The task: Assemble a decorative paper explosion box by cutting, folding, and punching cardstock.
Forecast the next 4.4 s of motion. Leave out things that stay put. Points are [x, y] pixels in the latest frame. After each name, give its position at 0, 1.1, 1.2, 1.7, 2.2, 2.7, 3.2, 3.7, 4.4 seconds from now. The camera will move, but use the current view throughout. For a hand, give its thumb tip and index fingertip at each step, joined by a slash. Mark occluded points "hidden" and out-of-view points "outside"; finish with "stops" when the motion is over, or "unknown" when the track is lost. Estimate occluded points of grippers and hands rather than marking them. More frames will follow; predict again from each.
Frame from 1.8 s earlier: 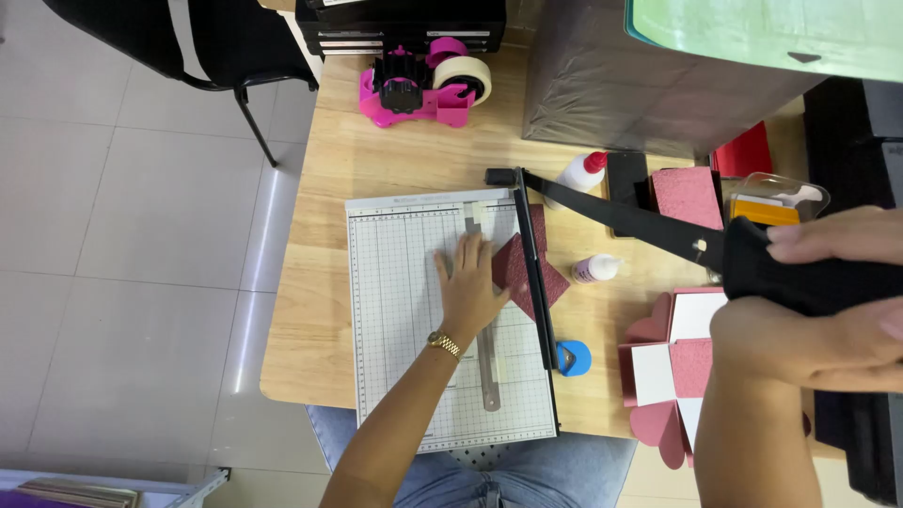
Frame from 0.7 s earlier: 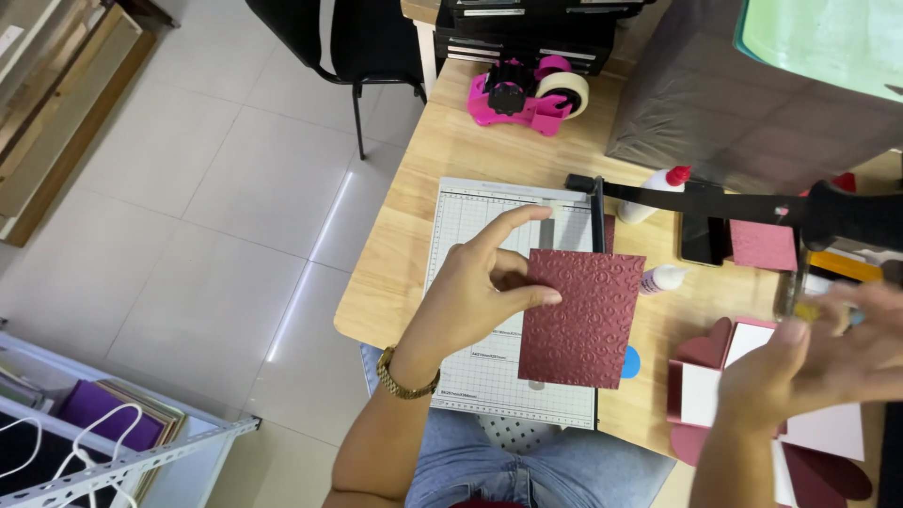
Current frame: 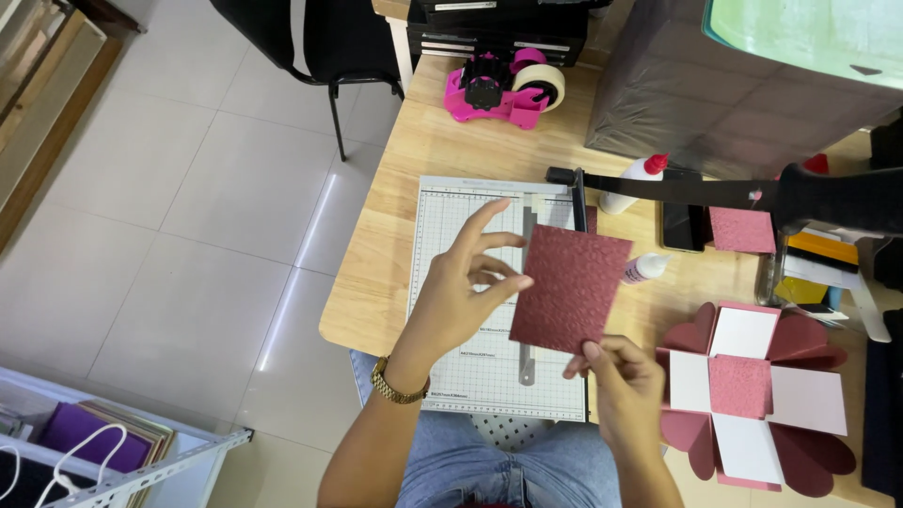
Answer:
maroon embossed cardstock piece: [570, 289] [569, 224] stops
left hand: [531, 283]/[507, 201] [557, 231]/[563, 208] [563, 235]/[562, 203] [556, 231]/[561, 201] [557, 230]/[562, 201] [555, 231]/[560, 201] [553, 231]/[559, 199] [554, 229]/[559, 200] [561, 238]/[555, 198]
right hand: [586, 348]/[583, 348] [661, 331]/[648, 330] stops

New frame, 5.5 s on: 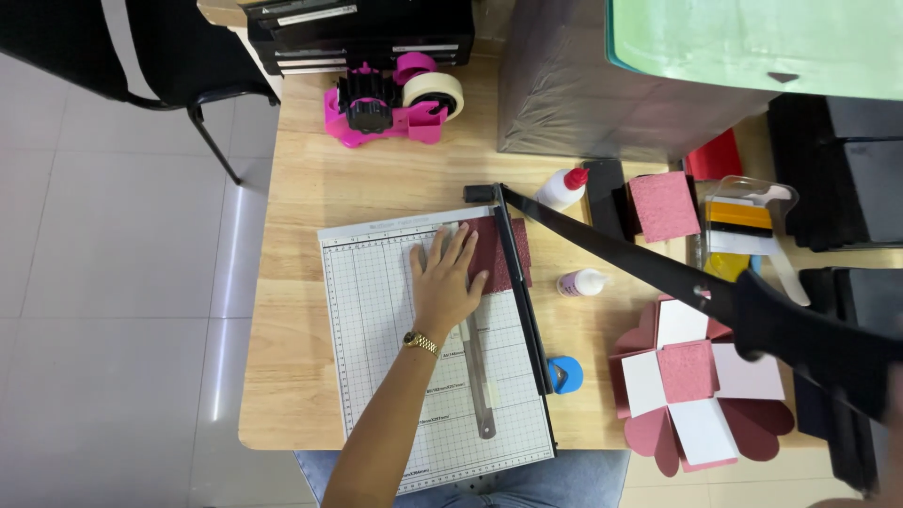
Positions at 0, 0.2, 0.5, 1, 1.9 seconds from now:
black paper cutter blade arm: [688, 326] [687, 325] [631, 395] [564, 400] [667, 393]

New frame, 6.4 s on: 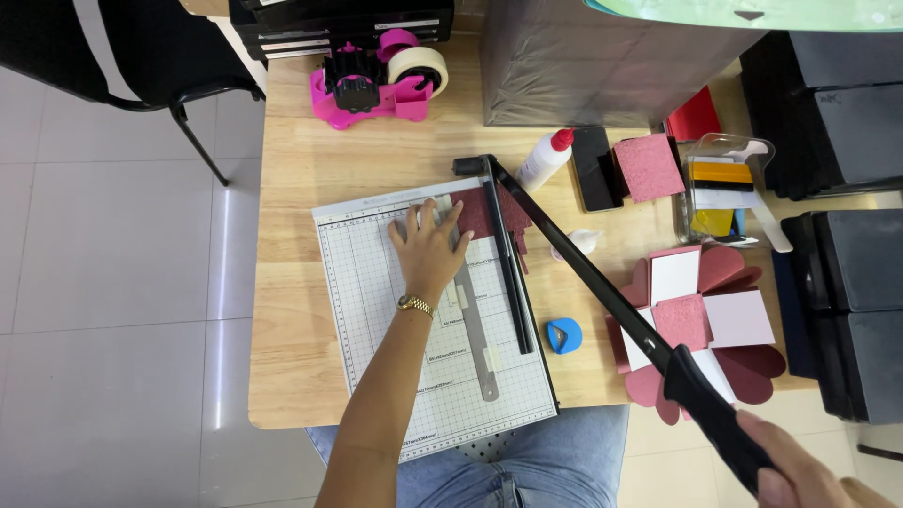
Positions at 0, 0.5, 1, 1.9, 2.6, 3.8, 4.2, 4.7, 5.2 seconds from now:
black paper cutter blade arm: [635, 327] [633, 327] [631, 326] [687, 234] stops
maroon embossed cardstock piece: [488, 210] [489, 212] [476, 216] [506, 288] [490, 393] [567, 455] [569, 457] [564, 449] [570, 448]
blue corner punch: [563, 336] [563, 336] [563, 336] [563, 336] [570, 336] [617, 413] [620, 413] [613, 407] [624, 417]
left hand: [471, 233]/[459, 206] [474, 233]/[463, 207] [469, 237]/[460, 210] [493, 291]/[481, 287] [465, 396]/[475, 375] [546, 435]/[502, 466] [556, 439]/[514, 470] [554, 435]/[531, 457] [558, 432]/[535, 456]

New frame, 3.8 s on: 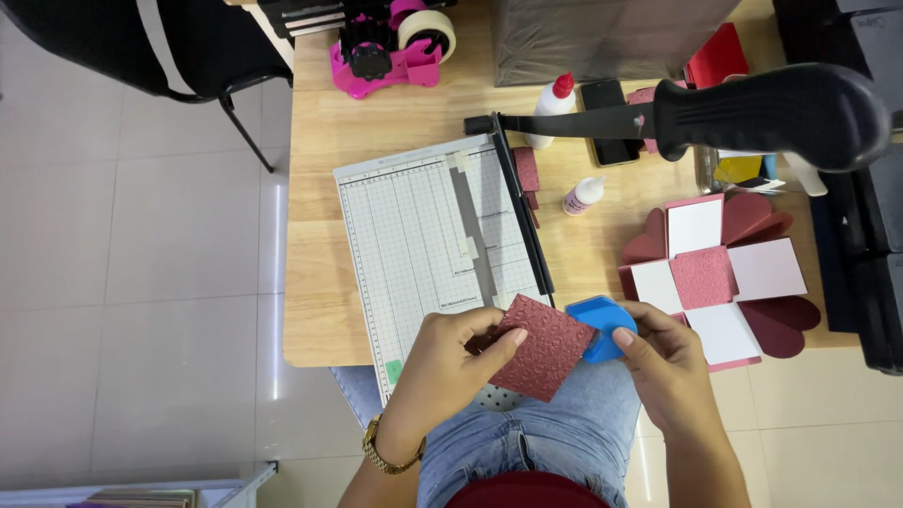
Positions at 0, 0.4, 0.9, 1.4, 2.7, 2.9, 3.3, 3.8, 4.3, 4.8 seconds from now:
maroon embossed cardstock piece: [539, 347] [541, 348] [537, 343] [543, 342] [532, 324] [539, 329] [563, 316] [549, 351] stops
blue corner punch: [604, 329] [606, 327] [601, 324] [609, 331] [581, 396] [565, 398] [575, 384] [628, 335] [613, 340] [616, 341]
left hand: [521, 331]/[479, 355] [530, 334]/[490, 359] [528, 330]/[508, 351] [531, 328]/[512, 351] [510, 316]/[503, 334] [522, 323]/[512, 342] [532, 339]/[534, 320] [538, 332]/[523, 348] [548, 336]/[537, 348] [550, 329]/[548, 337]
right hand: [620, 332]/[608, 307] [619, 330]/[605, 310] [613, 331]/[602, 304] [621, 333]/[605, 312] [600, 400]/[580, 368] [577, 405]/[556, 377] [596, 392]/[578, 361] [647, 334]/[630, 312] [625, 343]/[610, 322] [628, 346]/[614, 324]

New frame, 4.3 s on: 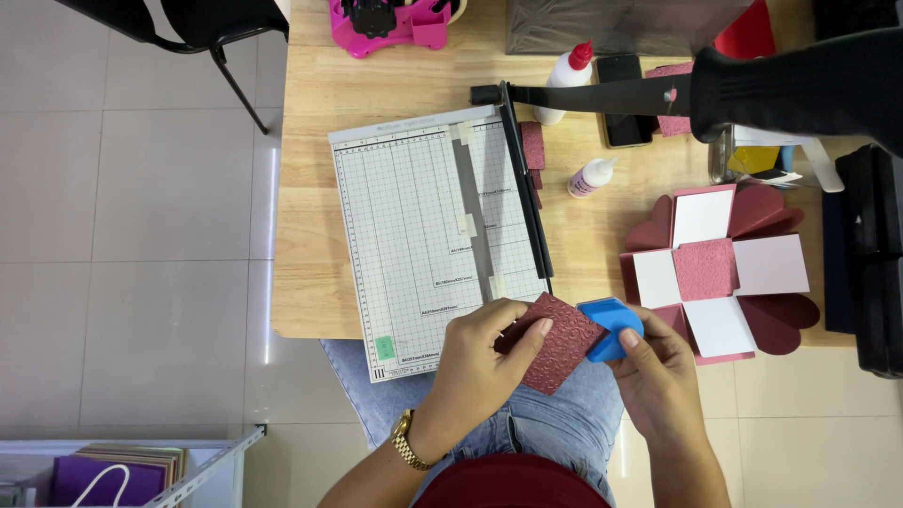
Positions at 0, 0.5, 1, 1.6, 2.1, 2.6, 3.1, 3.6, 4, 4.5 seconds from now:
maroon embossed cardstock piece: [550, 341] [552, 338] [550, 335] [556, 336] [501, 300] [520, 301] [790, 381] [730, 388] [741, 431] [498, 307]
blue corner punch: [611, 329] [615, 331] [610, 330] [614, 333] [576, 289] [568, 275] stops
maroon and white explosion box: [705, 270] [705, 270] [705, 270] [705, 270] [705, 270] [705, 270] [705, 270] [712, 275] [665, 283] [452, 293]
stack of pink embossed squares: [705, 270] [705, 270] [705, 270] [705, 270] [705, 270] [705, 270] [705, 270] [715, 274] [669, 282] [477, 316]
left hand: [546, 323]/[533, 334] [549, 317]/[546, 324] [549, 317]/[540, 327] [552, 319]/[547, 322] [474, 289]/[472, 292] [496, 303]/[472, 320] [626, 361]/[621, 317] [657, 263]/[656, 252] [583, 304]/[574, 293] [394, 354]/[390, 348]
right hand: [623, 333]/[610, 310] [627, 337]/[614, 313] [619, 338]/[609, 321] [625, 337]/[615, 326] [576, 285]/[591, 267] [577, 301]/[562, 279] [789, 372]/[784, 367] [728, 345]/[728, 349] [739, 367]/[737, 359] [485, 270]/[491, 266]

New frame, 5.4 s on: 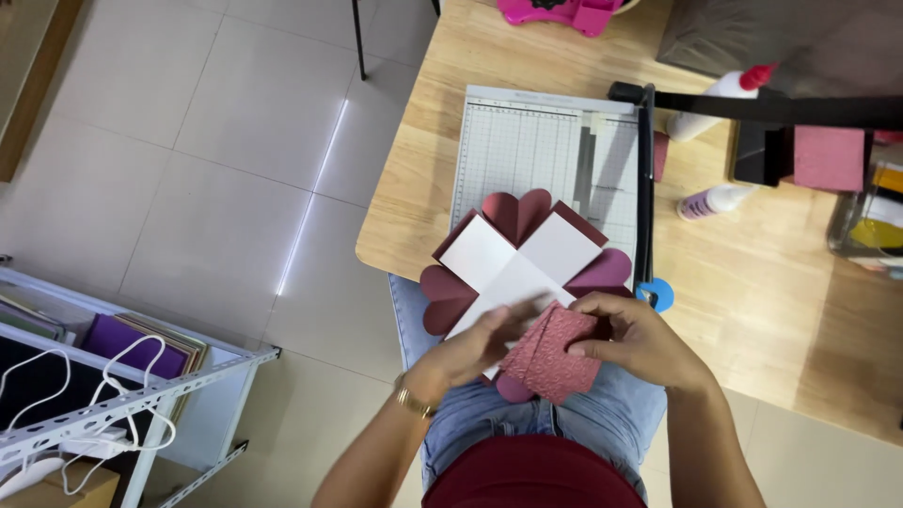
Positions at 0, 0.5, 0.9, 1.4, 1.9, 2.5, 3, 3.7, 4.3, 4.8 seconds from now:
maroon embossed cardstock piece: [569, 350] [648, 331] [653, 331] [659, 325] [654, 336] [683, 336] [630, 350] hidden hidden hidden
stack of pink embossed squares: [547, 356] [572, 337] [568, 324] [569, 319] [566, 331] [570, 328] [585, 320] [600, 333] [605, 368] [609, 348]
left hand: [506, 310]/[535, 298] [572, 358]/[595, 327] [584, 350]/[600, 323] [579, 347]/[602, 342] [569, 338]/[613, 344] [567, 332]/[605, 335] [597, 341]/[606, 321] [581, 325]/[631, 318] [592, 356]/[600, 374] [586, 344]/[657, 326]
right hand: [569, 350]/[570, 315] [658, 339]/[676, 312] [661, 343]/[683, 313] [674, 339]/[683, 313] [669, 348]/[677, 326] [696, 342]/[700, 311] [645, 353]/[639, 329] [603, 360]/[656, 287] [586, 403]/[609, 309] [633, 417]/[700, 277]

